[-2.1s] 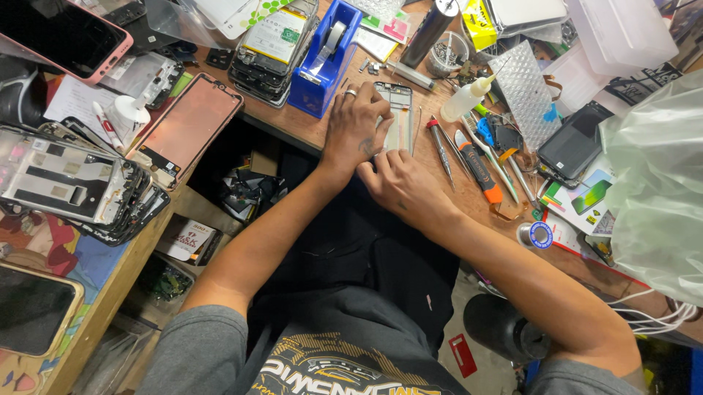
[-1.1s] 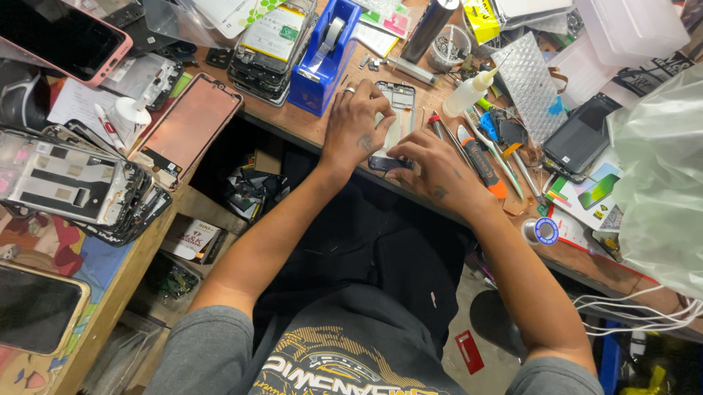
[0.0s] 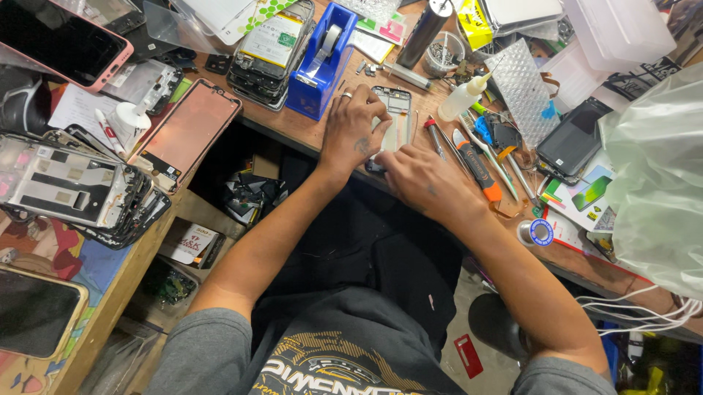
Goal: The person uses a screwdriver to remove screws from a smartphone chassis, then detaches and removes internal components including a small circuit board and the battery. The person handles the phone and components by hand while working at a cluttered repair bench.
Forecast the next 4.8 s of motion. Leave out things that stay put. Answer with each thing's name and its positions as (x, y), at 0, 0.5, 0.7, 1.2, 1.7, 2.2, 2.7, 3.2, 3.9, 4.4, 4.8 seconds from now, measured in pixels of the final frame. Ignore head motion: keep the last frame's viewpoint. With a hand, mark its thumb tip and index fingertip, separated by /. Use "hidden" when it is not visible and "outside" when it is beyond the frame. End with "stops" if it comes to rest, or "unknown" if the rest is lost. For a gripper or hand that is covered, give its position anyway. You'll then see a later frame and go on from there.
black plastic speaker cover: (375, 166) (373, 164) (372, 163) hidden hidden hidden hidden (388, 164) stops
left hand: (390, 124)/(383, 120) (387, 123)/(383, 120) (387, 122)/(381, 119) (387, 121)/(382, 118) (387, 121)/(381, 118) (387, 121)/(383, 117) (376, 136)/(381, 128) (384, 172)/(383, 156) stops
right hand: (387, 176)/(385, 165) (385, 184)/(382, 176) (380, 185)/(381, 178) (378, 183)/(370, 169) (374, 182)/(371, 174) (373, 179)/(367, 167) (388, 177)/(379, 163) (401, 178)/(401, 165) (405, 178)/(417, 161) (399, 185)/(414, 160) (398, 176)/(404, 158)

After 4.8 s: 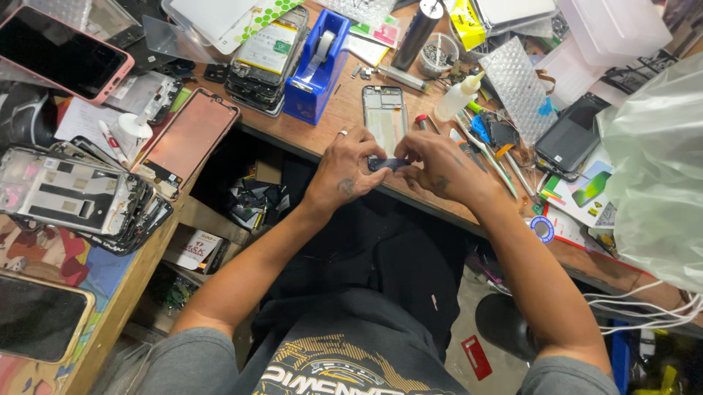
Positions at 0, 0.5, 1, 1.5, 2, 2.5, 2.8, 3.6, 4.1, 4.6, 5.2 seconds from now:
right hand: (397, 175)/(403, 157) (407, 169)/(407, 159) (399, 171)/(395, 161) (397, 170)/(395, 163) (399, 168)/(394, 163) (399, 167)/(400, 161) (399, 169)/(400, 163) (398, 180)/(386, 154) (387, 174)/(388, 158) (398, 174)/(395, 150) (384, 178)/(372, 158)

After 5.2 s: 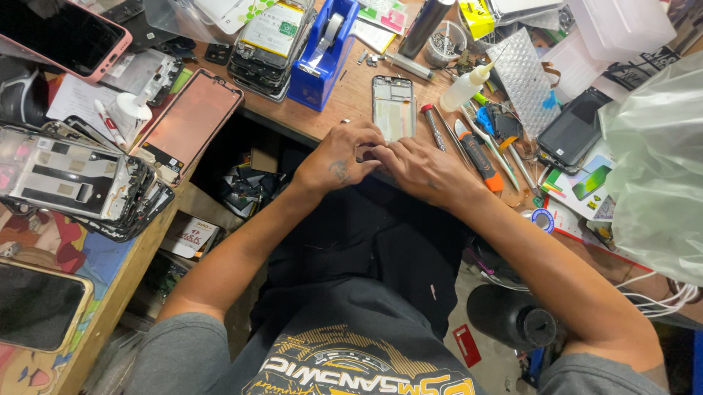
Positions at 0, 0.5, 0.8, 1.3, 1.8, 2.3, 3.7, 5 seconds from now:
red-capped precision screwdriver: (435, 129) (435, 129) (435, 129) (435, 129) (435, 129) (454, 111) (476, 110) (477, 114)
right hand: (389, 167)/(377, 146) (402, 165)/(406, 133) (412, 172)/(421, 146) (408, 169)/(413, 151) (406, 168)/(416, 149) (434, 150)/(440, 134) (416, 145)/(448, 110) (433, 153)/(464, 114)

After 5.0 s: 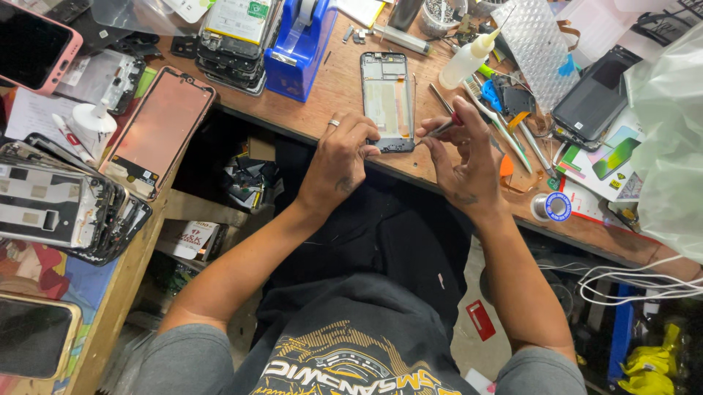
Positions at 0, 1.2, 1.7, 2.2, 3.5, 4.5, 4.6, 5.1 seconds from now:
silver smartphone chassis: (387, 101) (386, 102) (385, 101) (389, 106) (394, 119) (386, 110) (385, 110) (377, 111)
black plastic speaker cover: (393, 145) (393, 145) (392, 144) (396, 141) hidden (393, 152) (393, 149) (424, 135)
red-capped precision screwdriver: (440, 128) (436, 132) (435, 124) (437, 116) (476, 138) (436, 111) stops
left hand: (369, 148)/(373, 139) (367, 147)/(373, 138) (366, 147)/(372, 138) (374, 140)/(371, 141) (456, 26)/(442, 30) (378, 112)/(384, 102) (377, 113)/(383, 104) (367, 114)/(370, 100)
right hand: (427, 142)/(458, 98) (425, 125)/(439, 97) (417, 139)/(441, 99) (435, 119)/(457, 91) (482, 139)/(497, 133) (395, 163)/(397, 140) (400, 152)/(400, 142) (435, 134)/(431, 127)

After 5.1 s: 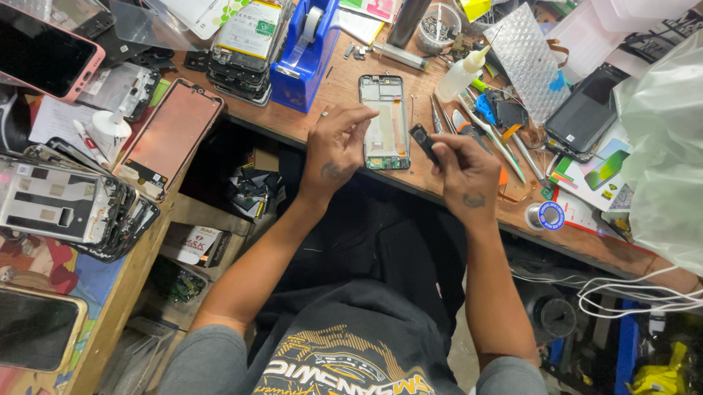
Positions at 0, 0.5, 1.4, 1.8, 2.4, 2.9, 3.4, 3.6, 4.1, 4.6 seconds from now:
left hand: (371, 122)/(375, 109) (284, 213)/(282, 210) (282, 184)/(282, 177) (373, 179)/(371, 152) (375, 175)/(373, 148) (374, 176)/(370, 149) (378, 175)/(373, 159) (379, 171)/(373, 166) stops
right hand: (435, 143)/(432, 136) (351, 230)/(350, 208) (401, 208)/(401, 194) (395, 174)/(404, 150) (401, 157)/(401, 142) (391, 167)/(391, 151) (401, 160)/(394, 141) (399, 155)/(397, 135) (406, 160)/(395, 151) (409, 147)/(404, 139)

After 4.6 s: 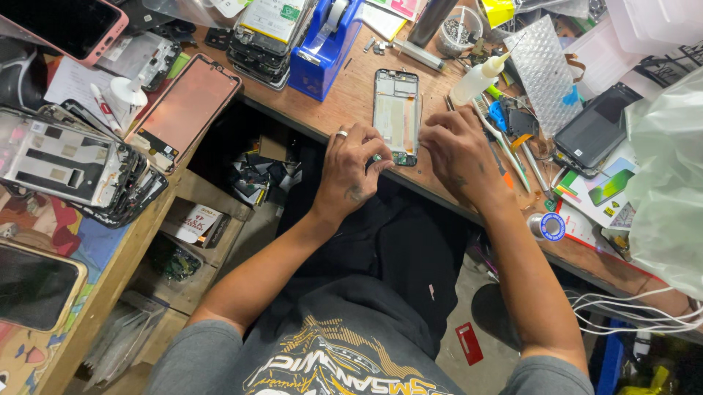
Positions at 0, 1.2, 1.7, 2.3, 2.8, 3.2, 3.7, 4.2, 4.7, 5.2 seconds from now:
small green circuit board: (398, 159) (387, 157) (391, 156) (403, 145) (401, 154) (411, 180) (406, 191) (368, 183) (188, 253) hidden
left hand: (391, 164)/(386, 158) (383, 169)/(383, 144) (387, 160)/(385, 148) (384, 145)/(381, 143) (386, 155)/(387, 142) (404, 185)/(409, 179) (398, 196)/(404, 191) (362, 193)/(366, 176) (184, 262)/(183, 249) (187, 252)/(190, 244)
right hand: (426, 144)/(422, 136) (399, 173)/(396, 156) (402, 166)/(397, 153) (425, 150)/(426, 134) (420, 156)/(421, 151) (427, 177)/(427, 172) (432, 166)/(430, 162) (474, 133)/(474, 112) (428, 129)/(428, 124) (429, 133)/(428, 122)

